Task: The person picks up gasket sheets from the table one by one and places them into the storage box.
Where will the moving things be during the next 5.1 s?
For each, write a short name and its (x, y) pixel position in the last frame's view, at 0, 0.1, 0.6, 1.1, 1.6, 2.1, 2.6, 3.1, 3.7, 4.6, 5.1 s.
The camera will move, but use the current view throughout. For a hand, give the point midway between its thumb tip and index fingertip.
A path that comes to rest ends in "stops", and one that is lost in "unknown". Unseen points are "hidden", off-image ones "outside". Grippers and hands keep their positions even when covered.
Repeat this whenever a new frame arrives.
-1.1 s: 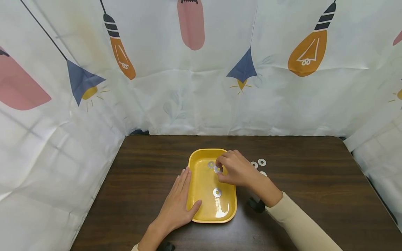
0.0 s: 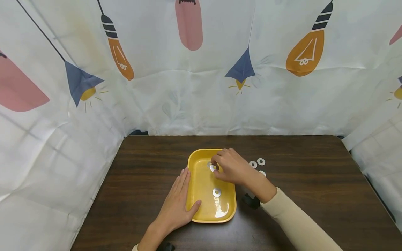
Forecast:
right hand: (209, 170) (210, 169) (226, 167) (241, 170) (251, 174) (257, 177) (257, 176) (258, 177) (260, 179) (257, 179) (254, 178)

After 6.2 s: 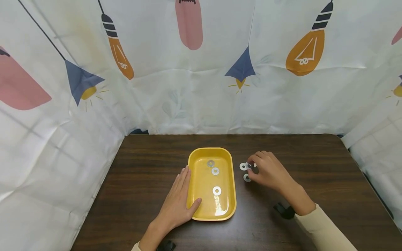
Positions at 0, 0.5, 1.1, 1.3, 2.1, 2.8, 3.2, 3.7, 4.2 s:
silver ring gasket: (248, 166) (243, 164) (235, 161) (234, 160) (225, 158) (221, 156) (220, 164) stops
right hand: (245, 168) (239, 166) (231, 164) (229, 162) (221, 160) (215, 158) (213, 158) (223, 159) (234, 167)

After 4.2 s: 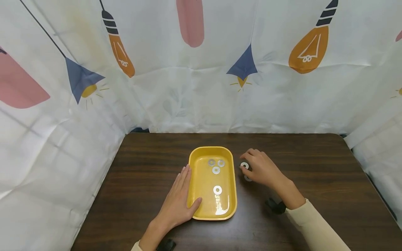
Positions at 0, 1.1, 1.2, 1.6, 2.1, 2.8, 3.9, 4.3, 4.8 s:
right hand: (236, 166) (241, 178) (241, 179) (241, 179) (244, 179) (248, 181) stops

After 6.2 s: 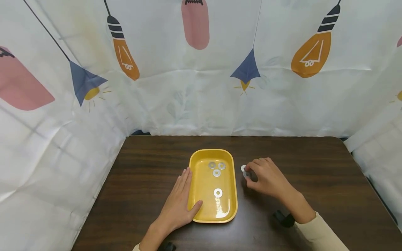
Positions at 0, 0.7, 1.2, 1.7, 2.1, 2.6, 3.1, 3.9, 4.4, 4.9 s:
silver ring gasket: (246, 174) (239, 169) (235, 165) (228, 166) (222, 163) (213, 161) (208, 160) (202, 174) stops
right hand: (243, 177) (234, 172) (230, 168) (223, 168) (217, 165) (209, 163) (202, 162) (196, 159) (215, 157) (231, 160)

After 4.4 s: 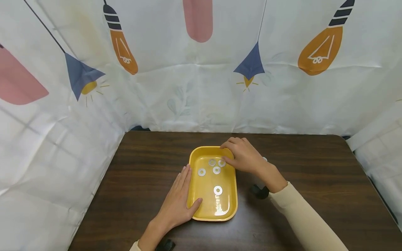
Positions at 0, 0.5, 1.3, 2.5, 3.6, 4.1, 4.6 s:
right hand: (216, 155) (232, 158) (238, 170) (245, 171) (244, 171) stops

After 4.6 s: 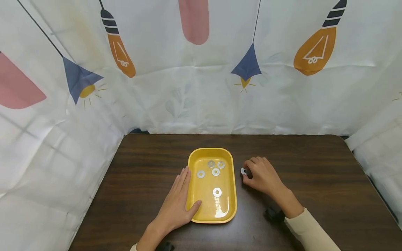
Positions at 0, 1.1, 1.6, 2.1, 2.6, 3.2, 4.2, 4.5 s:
silver ring gasket: (244, 171) (241, 168) (236, 166) (231, 162) (223, 160) (218, 159) (208, 161) (204, 161)
right hand: (240, 173) (237, 170) (233, 167) (226, 164) (220, 163) (214, 161) (203, 164) (198, 163)

